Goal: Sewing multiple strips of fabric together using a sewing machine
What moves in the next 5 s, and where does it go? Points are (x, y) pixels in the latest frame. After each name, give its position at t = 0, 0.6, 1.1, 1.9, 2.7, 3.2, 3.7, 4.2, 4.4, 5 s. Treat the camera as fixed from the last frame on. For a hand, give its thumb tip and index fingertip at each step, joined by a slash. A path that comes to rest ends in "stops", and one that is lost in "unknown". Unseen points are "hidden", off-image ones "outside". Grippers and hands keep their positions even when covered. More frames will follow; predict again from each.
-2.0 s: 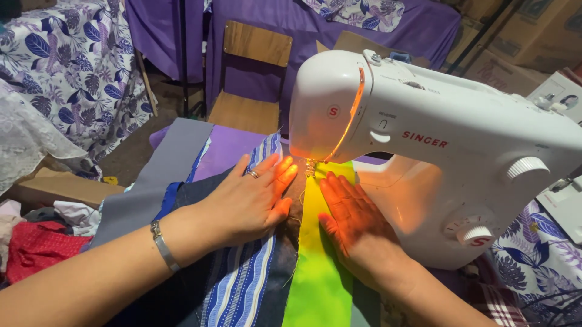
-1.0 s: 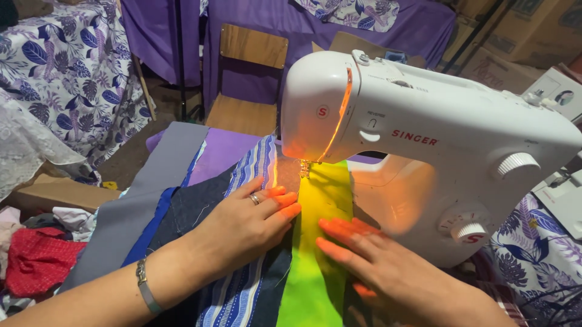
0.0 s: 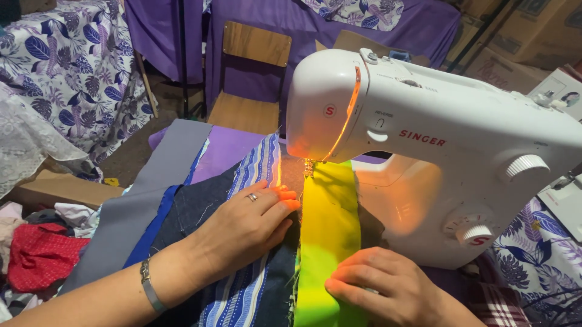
left hand: (290, 217)/(295, 209) (286, 228)/(302, 222) (292, 234)/(310, 229) (292, 252)/(313, 220) (294, 244)/(315, 210) (292, 244)/(315, 210) (269, 216)/(292, 206) (279, 224)/(298, 219) (285, 225)/(298, 221) (285, 229)/(307, 228)
right hand: (357, 305)/(332, 285) (329, 301)/(323, 301) (326, 298)/(326, 300) (326, 291)/(327, 293) (342, 284)/(331, 277) (337, 290)/(318, 279) (335, 305)/(320, 295) (333, 307)/(318, 296) (328, 306)/(314, 298) (384, 298)/(325, 265)

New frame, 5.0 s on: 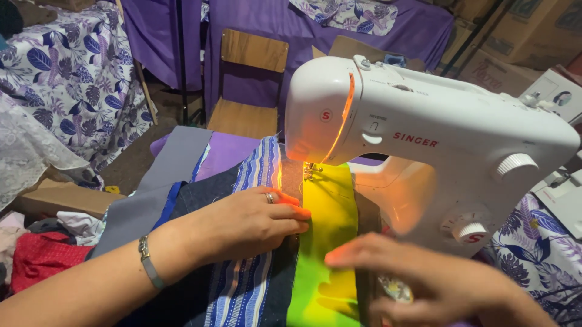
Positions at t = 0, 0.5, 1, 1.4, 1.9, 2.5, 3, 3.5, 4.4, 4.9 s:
multicolored patchwork fabric: (232, 238) (233, 236) (233, 236) (234, 234) (235, 234) (235, 232) (234, 230) stops
lime green fabric strip: (326, 249) (326, 247) (325, 246) (324, 244) (325, 242) (326, 239) (326, 237) (327, 235) stops
left hand: (285, 230)/(307, 230) (300, 228)/(311, 225) (316, 206)/(304, 198) (323, 209)/(303, 166) (318, 205)/(315, 170) (321, 200)/(304, 166) (327, 200)/(307, 166) (327, 197)/(310, 157) (325, 190)/(313, 153) (306, 215)/(295, 205)
right hand: (382, 295)/(325, 264) (317, 211)/(317, 180) (311, 199)/(319, 174) (313, 202)/(323, 174) (318, 202)/(320, 175) (312, 198)/(322, 171) (313, 196)/(322, 173) (314, 192)/(320, 168) (316, 189)/(322, 169) (320, 210)/(322, 193)

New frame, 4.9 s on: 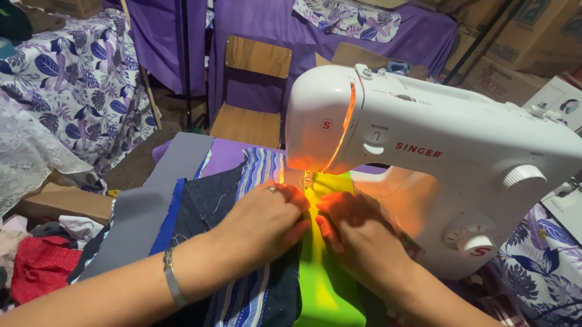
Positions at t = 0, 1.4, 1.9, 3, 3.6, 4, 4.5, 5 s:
left hand: (307, 224)/(296, 213) (302, 228)/(304, 222) (305, 220)/(300, 218) (298, 225)/(309, 219) (294, 220)/(306, 209) (295, 215)/(306, 206) (298, 213)/(305, 209) (301, 211)/(306, 212)
right hand: (321, 220)/(323, 202) (322, 224)/(325, 198) (323, 220)/(321, 190) (324, 206)/(322, 184) (325, 201)/(323, 181) (331, 194)/(331, 183) (352, 182)/(351, 176) (351, 182)/(356, 186)

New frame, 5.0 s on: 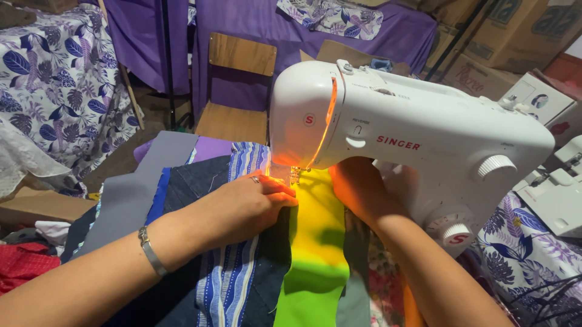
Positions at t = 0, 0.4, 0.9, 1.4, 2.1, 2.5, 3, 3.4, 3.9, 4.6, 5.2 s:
lime green fabric strip: (317, 231) (318, 232) (318, 237) (320, 243) (320, 243) (320, 243) (316, 242) (316, 241) (316, 242) (317, 246) (316, 247)
left hand: (287, 207)/(291, 207) (286, 207)/(293, 206) (291, 223)/(307, 208) (346, 248)/(338, 248) (337, 238)/(335, 250) (334, 247)/(331, 236) (341, 249)/(349, 223) (338, 249)/(348, 223) (337, 252)/(350, 221) (345, 297)/(342, 287) (329, 309)/(339, 291)
right hand: (336, 177)/(341, 181) (350, 179)/(354, 178) (369, 232)/(371, 234) (366, 254)/(367, 257) (344, 237)/(343, 237) (368, 220)/(367, 224) (373, 240)/(371, 228) (370, 250)/(372, 239) (367, 251)/(369, 237) (376, 285)/(360, 276) (358, 275)/(358, 271)

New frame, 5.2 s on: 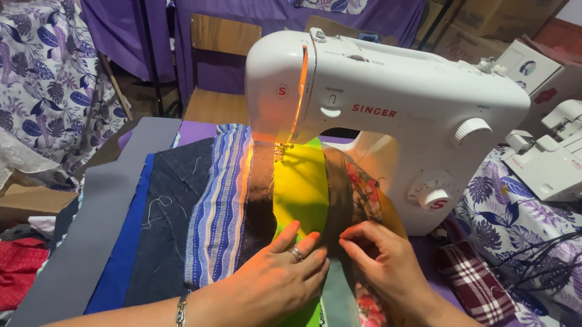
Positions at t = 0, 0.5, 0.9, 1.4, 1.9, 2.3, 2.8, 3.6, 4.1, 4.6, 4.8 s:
left hand: (314, 277)/(324, 261) (313, 277)/(319, 262) (311, 283)/(326, 268) (316, 280)/(332, 259) (317, 283)/(330, 256) (313, 280)/(326, 261) (299, 283)/(308, 268) (308, 277)/(307, 277) (288, 312)/(285, 306) (274, 230)/(281, 218) (277, 219)/(282, 216)
right hand: (343, 244)/(342, 241) (344, 246)/(338, 238) (343, 243)/(344, 244) (342, 242)/(344, 247) (340, 237)/(339, 237) (340, 236)/(342, 247) (332, 241)/(335, 248) (320, 222)/(290, 192) (322, 233)/(290, 201) (317, 217)/(294, 201) (312, 218)/(291, 201)

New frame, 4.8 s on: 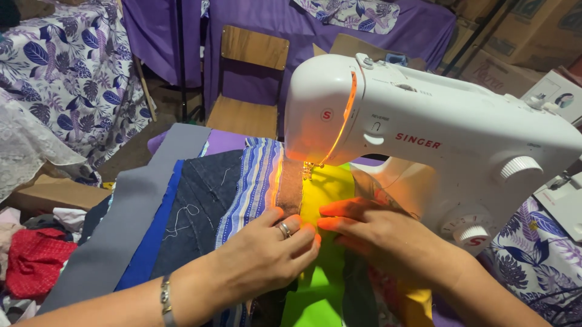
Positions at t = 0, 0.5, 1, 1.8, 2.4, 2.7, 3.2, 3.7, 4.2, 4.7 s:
left hand: (307, 243)/(313, 240) (315, 261)/(319, 253) (324, 270)/(327, 259) (307, 271)/(314, 258) (307, 275)/(316, 264) (307, 278)/(318, 265) (307, 263)/(316, 256) (306, 255)/(314, 250) (304, 245)/(310, 243) (302, 241)/(310, 239)
right hand: (340, 243)/(320, 224) (337, 230)/(320, 214) (335, 225)/(322, 204) (327, 233)/(316, 202) (328, 234)/(316, 204) (328, 234)/(318, 204) (327, 229)/(317, 201) (326, 225)/(316, 197) (324, 216)/(315, 191) (345, 225)/(323, 208)

